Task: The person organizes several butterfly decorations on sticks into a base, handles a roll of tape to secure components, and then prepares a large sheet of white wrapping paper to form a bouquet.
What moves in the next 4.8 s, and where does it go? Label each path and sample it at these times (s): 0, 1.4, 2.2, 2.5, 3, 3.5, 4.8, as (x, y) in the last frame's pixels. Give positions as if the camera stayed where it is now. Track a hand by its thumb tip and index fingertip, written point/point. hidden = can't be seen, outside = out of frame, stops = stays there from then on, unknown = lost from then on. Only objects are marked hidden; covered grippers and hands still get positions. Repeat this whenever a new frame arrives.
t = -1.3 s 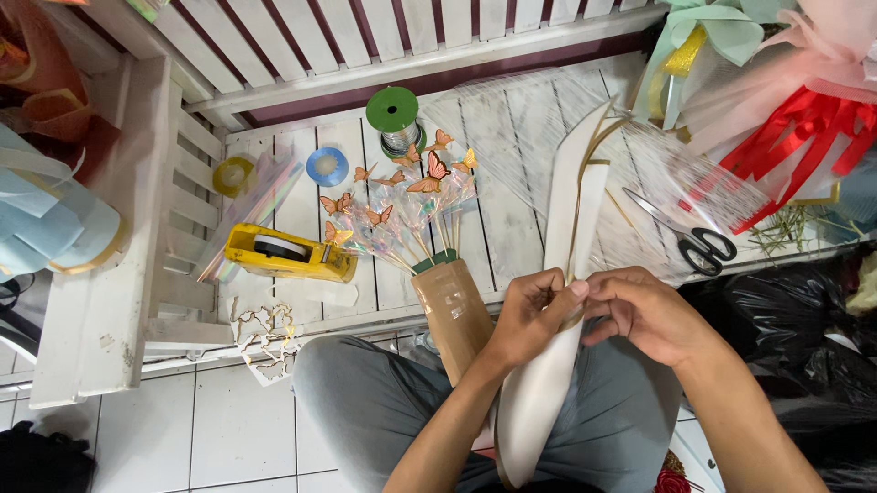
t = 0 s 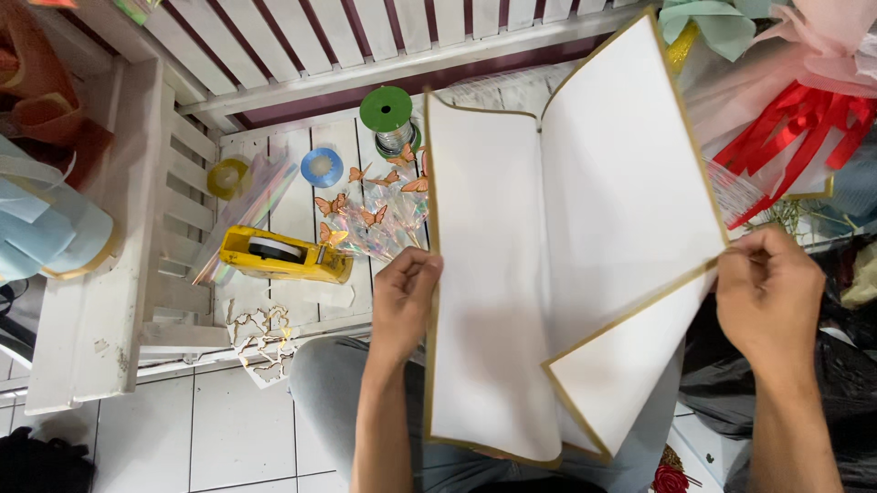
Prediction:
white wrapping paper with gold border: (555, 253) (553, 297) (524, 277) (523, 278) (518, 280) (551, 300) (571, 267)
left hand: (436, 262)/(442, 270) (560, 271)/(557, 268) (524, 271)/(523, 295) (526, 276)/(525, 292) (556, 292)/(552, 302) (521, 282)/(513, 303) (443, 289)/(444, 310)
right hand: (741, 257)/(732, 258) (568, 278)/(562, 286) (533, 310)/(524, 281) (535, 308)/(530, 292) (565, 311)/(552, 310) (632, 273)/(621, 285) (533, 250)/(543, 262)

